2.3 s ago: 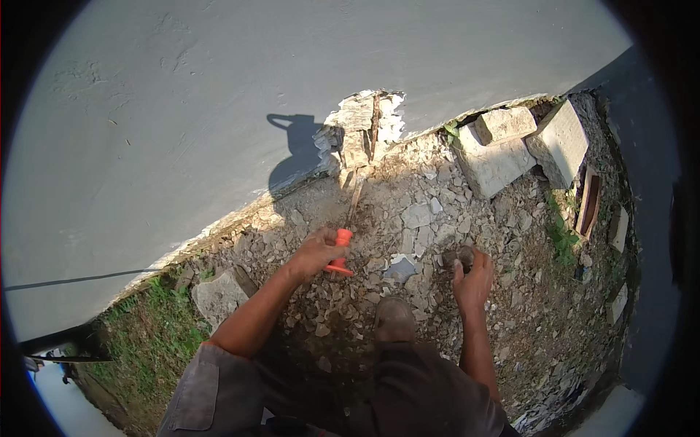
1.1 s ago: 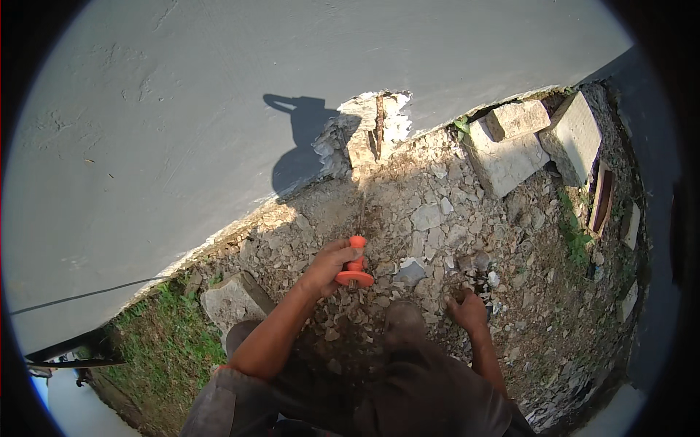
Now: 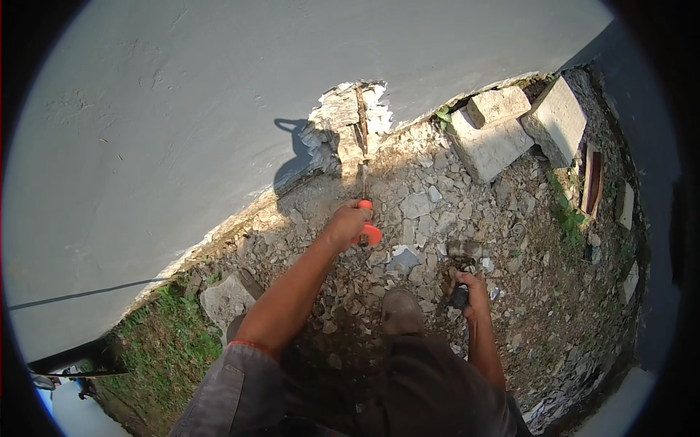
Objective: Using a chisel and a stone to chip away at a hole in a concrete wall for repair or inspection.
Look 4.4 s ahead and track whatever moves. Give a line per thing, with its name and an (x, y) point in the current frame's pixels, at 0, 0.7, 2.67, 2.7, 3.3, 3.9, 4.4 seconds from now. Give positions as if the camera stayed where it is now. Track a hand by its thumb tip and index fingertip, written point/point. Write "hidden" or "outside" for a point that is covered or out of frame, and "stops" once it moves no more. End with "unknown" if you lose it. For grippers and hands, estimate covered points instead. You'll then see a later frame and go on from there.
chisel with orange handle and guard: (365, 209) (351, 202) (341, 211) (340, 211) (341, 211) (340, 209) (349, 215)
ball-peen hammer with black handle: (462, 279) (374, 243) (394, 232) (395, 234) (358, 241) (358, 243) (389, 254)
left hand: (371, 216)/(372, 209) (351, 191)/(355, 193) (328, 208)/(347, 207) (324, 208)/(344, 206) (331, 210)/(344, 205) (333, 206)/(346, 205) (360, 217)/(351, 220)
right hand: (459, 273)/(459, 273) (381, 260)/(391, 246) (373, 249)/(380, 238) (370, 246)/(377, 236) (358, 252)/(360, 235) (359, 261)/(366, 250) (384, 276)/(392, 261)

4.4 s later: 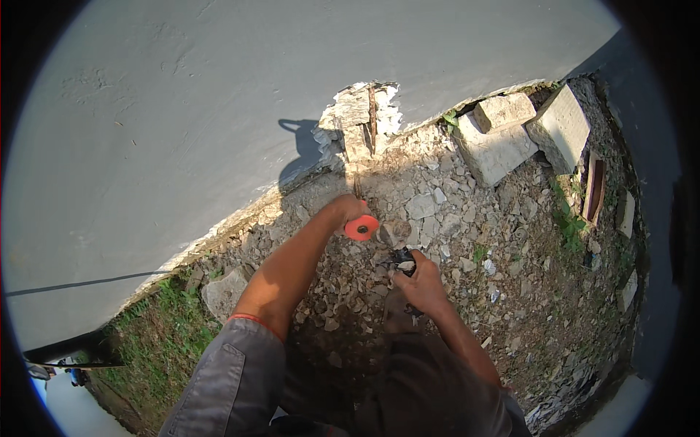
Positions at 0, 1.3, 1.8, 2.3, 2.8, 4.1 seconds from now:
chisel with orange handle and guard: (361, 214) (349, 202) (349, 205) (349, 208) (342, 202) (346, 199)
ball-peen hammer with black handle: (400, 253) (385, 325) (375, 286) (372, 249) (355, 270) (343, 311)
left hand: (372, 216)/(363, 219) (345, 194)/(352, 193) (347, 199)/(354, 196) (349, 209)/(353, 205) (336, 195)/(345, 193) (336, 196)/(350, 196)
right hand: (395, 275)/(402, 261) (379, 300)/(383, 289) (379, 271)/(381, 260) (387, 265)/(389, 251) (370, 271)/(371, 266) (358, 292)/(352, 275)

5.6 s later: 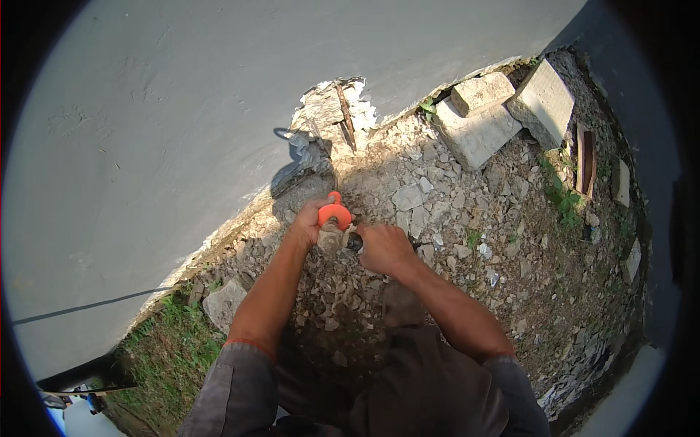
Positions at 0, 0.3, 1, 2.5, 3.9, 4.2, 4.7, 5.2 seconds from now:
chisel with orange handle and guard: (335, 201) (355, 209) (334, 216) (338, 207) (340, 201) (337, 205) (332, 224) (339, 222)
ball-peen hammer with black handle: (351, 240) (385, 259) (370, 280) (359, 256) (367, 296) (369, 252) (417, 270) (437, 233)
left hand: (329, 196)/(338, 197) (365, 217)/(361, 218) (334, 217)/(339, 219) (337, 202)/(344, 204) (339, 191)/(345, 196) (343, 202)/(344, 204) (332, 239)/(329, 231) (341, 229)/(337, 230)
right hand: (371, 250)/(367, 239) (389, 275)/(392, 259) (382, 289)/(380, 267) (373, 266)/(376, 252) (371, 277)/(368, 265) (378, 265)/(379, 250) (409, 281)/(422, 270) (439, 235)/(452, 218)

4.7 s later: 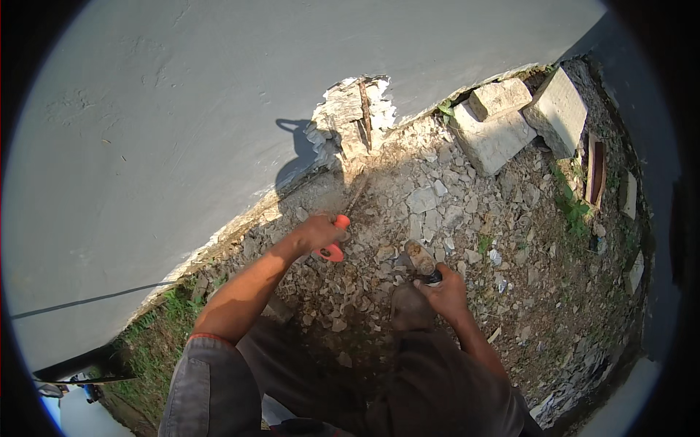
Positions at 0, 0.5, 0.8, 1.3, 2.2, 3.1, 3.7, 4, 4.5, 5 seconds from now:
chisel with orange handle and guard: (341, 223) (349, 221) (311, 263) (237, 336) (241, 332) (233, 334) (243, 329) (244, 328) (244, 328) (320, 269)
ball-peen hammer with black handle: (430, 274) (453, 239) (453, 244) (451, 252) (451, 252) (451, 252) (451, 252) (451, 252) (451, 252) (468, 259)
left hand: (342, 238)/(338, 230) (350, 228)/(346, 228) (313, 275)/(318, 271) (239, 344)/(247, 340) (242, 340)/(252, 338) (234, 340)/(243, 339) (243, 335)/(253, 335) (245, 334)/(255, 334) (244, 335)/(253, 334) (317, 277)/(329, 271)
right hand: (418, 284)/(431, 273) (450, 239)/(464, 222) (366, 175)/(368, 168) (352, 196)/(351, 185) (361, 171)/(366, 165) (345, 182)/(348, 175) (353, 198)/(357, 188) (350, 200)/(354, 187) (341, 231)/(342, 208) (466, 261)/(482, 249)

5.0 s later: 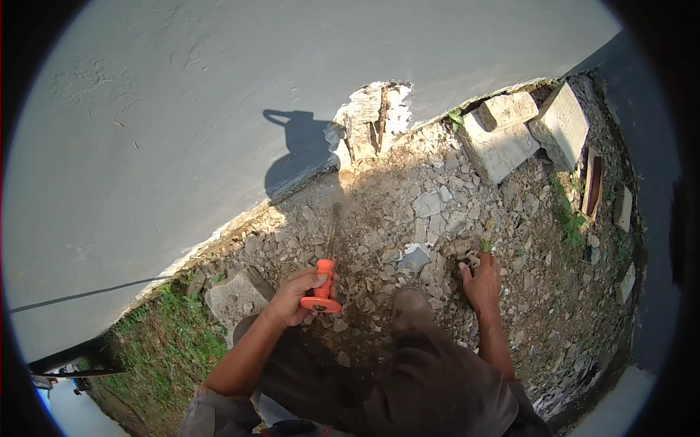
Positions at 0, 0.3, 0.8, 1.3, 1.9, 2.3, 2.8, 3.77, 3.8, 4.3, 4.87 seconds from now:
chisel with orange handle and guard: (325, 270) (378, 204) (380, 198) (381, 184) (387, 174) (373, 181) (382, 178) (392, 166) (396, 164) (397, 161) (406, 161)
ball-peen hammer with black handle: (470, 263) (466, 266) (461, 284) (470, 295) (469, 323) (414, 246) (415, 228) (493, 312) (486, 307) (513, 308) (451, 221)
left hand: (323, 278)/(333, 272) (381, 197)/(384, 200) (380, 193)/(386, 194) (377, 175)/(383, 176) (377, 160)/(385, 158) (364, 168)/(373, 169) (373, 164)/(381, 166) (378, 149)/(386, 149) (380, 147)/(388, 147) (380, 143)/(387, 145) (389, 145)/(396, 149)
right hand: (466, 265)/(482, 254) (460, 282)/(473, 273) (447, 290)/(456, 274) (436, 281)/(450, 264) (448, 256)/(462, 268) (408, 250)/(416, 235) (413, 238)/(423, 228) (442, 254)/(454, 242) (452, 249)/(464, 238) (482, 229)/(500, 236) (446, 223)/(456, 214)

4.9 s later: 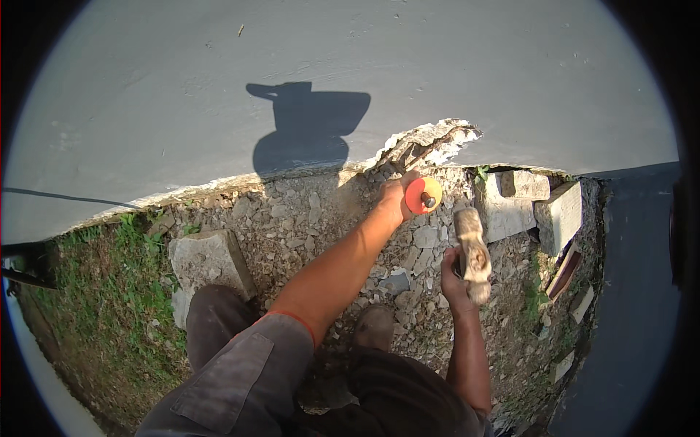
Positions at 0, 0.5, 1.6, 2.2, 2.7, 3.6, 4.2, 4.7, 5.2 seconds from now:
chisel with orange handle and guard: (420, 191) (430, 192) (415, 190) (412, 201) (407, 184) (397, 206) (411, 205) (409, 202) (414, 196)
ball-peen hammer with black handle: (467, 263) (486, 285) (449, 242) (443, 252) (433, 241) (461, 288) (453, 287) (429, 256) (441, 251)
left hand: (412, 170)/(415, 176) (410, 168)/(415, 173) (409, 166)/(416, 170) (410, 173)/(411, 179) (413, 168)/(413, 172) (401, 189)/(402, 198) (413, 191)/(411, 198) (409, 187)/(408, 193) (409, 179)/(412, 183)
right hand: (452, 263)/(461, 258) (469, 271)/(478, 267) (435, 258)/(447, 253) (420, 263)/(431, 258) (431, 265)/(437, 259) (435, 289)/(449, 280) (425, 272)/(431, 273) (422, 268)/(428, 268) (428, 266)/(435, 266)

